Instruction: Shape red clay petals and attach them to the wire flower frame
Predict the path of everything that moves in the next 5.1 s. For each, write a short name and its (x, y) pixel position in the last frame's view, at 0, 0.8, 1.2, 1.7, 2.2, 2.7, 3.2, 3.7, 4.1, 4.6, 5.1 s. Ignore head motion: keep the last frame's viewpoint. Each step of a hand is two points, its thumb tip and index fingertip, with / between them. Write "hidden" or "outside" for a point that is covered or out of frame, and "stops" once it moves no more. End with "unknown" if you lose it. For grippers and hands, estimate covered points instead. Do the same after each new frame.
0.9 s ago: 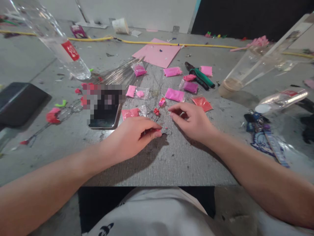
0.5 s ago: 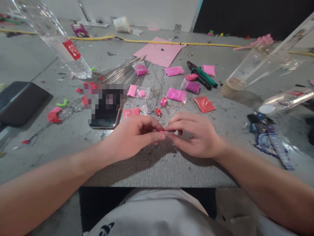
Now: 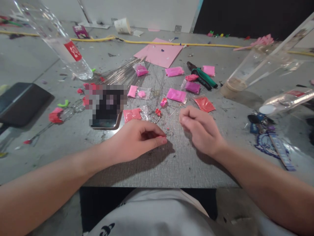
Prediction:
small red clay piece in clear wrap: (164, 136) (164, 130) (151, 131) (156, 138) (164, 148) (159, 140) (156, 134) (161, 133) (166, 131) (173, 130) (173, 133)
left hand: (167, 141)/(165, 142) (155, 136)/(164, 136) (159, 133)/(164, 129) (167, 146)/(167, 152) (165, 153)/(164, 153) (162, 143)/(161, 148) (165, 135)/(168, 126) (163, 132)/(167, 133) (166, 130)/(166, 135) (168, 127)/(177, 126) (171, 131)/(181, 131)
right hand: (181, 118)/(184, 127) (169, 122)/(169, 126) (168, 124)/(173, 130) (166, 151)/(162, 149) (165, 151)/(162, 148) (162, 143)/(167, 138) (197, 113)/(187, 122) (198, 122)/(186, 121) (200, 117)/(184, 122) (173, 131)/(173, 133) (175, 133)/(173, 137)

